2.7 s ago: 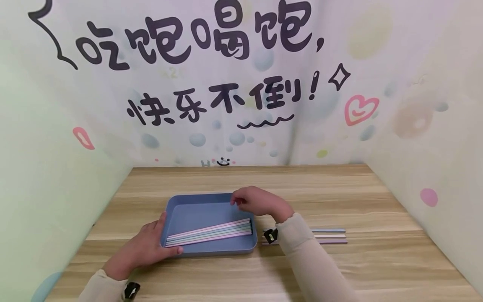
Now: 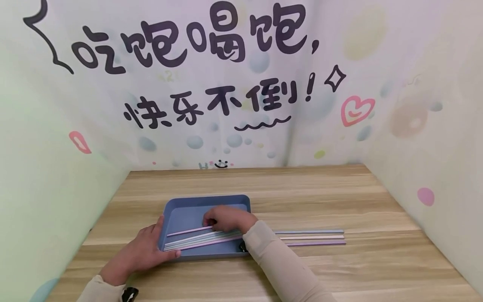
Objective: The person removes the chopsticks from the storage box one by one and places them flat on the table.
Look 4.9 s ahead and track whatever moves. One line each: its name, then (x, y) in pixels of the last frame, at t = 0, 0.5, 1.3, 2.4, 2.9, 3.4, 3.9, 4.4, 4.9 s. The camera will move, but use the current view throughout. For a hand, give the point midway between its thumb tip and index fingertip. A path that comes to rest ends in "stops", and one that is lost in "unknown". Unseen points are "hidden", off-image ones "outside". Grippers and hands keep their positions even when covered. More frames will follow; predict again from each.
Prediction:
pink chopstick: (208, 227) (209, 226) (212, 220) (260, 213) (284, 215) (300, 220) (303, 226) stops
right hand: (209, 228) (209, 225) (213, 218) (259, 213) (283, 214) (298, 219) (300, 226) stops

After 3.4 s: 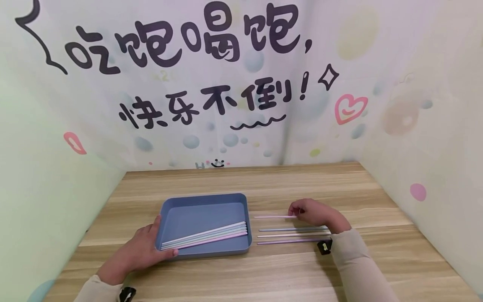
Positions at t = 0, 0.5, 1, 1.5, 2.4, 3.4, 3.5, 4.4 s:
right hand: (294, 216) (296, 223) (297, 223) (295, 223) (258, 213) (211, 214) (210, 216) (203, 229)

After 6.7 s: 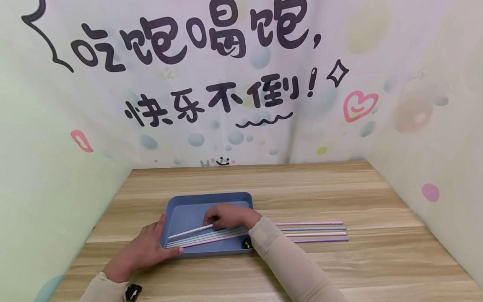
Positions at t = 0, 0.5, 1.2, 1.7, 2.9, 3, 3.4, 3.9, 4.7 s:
cream chopstick: (211, 226) (211, 220) (233, 215) (269, 212) (302, 219) stops
right hand: (209, 225) (210, 220) (231, 214) (267, 212) (301, 219) (301, 219) (302, 219) (299, 213) (242, 213)

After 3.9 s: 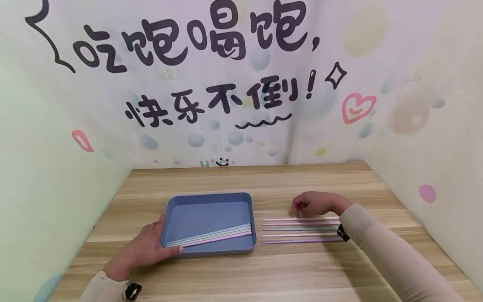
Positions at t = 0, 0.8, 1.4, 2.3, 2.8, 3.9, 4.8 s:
right hand: (298, 213) (242, 213) (221, 222) (208, 230) (206, 233) (204, 232) (201, 224)

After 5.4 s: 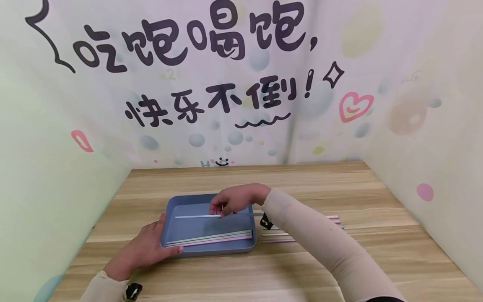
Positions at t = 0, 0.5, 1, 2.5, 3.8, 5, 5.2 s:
light blue chopstick: (220, 216) (252, 213) (283, 210) (297, 212) stops
right hand: (215, 216) (246, 213) (277, 211) (295, 212) (247, 204) (214, 223) (211, 225)

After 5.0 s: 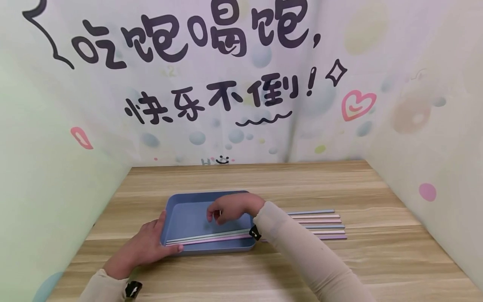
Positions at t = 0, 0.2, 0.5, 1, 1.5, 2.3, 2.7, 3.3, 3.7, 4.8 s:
pale green chopstick: (209, 235) (209, 235) (209, 235) (209, 235) (209, 236) (210, 231) (209, 228) (210, 219) (219, 210) (291, 204)
right hand: (214, 222) (211, 224) (210, 228) (209, 232) (210, 233) (210, 231) (209, 228) (210, 218) (219, 210) (290, 205)

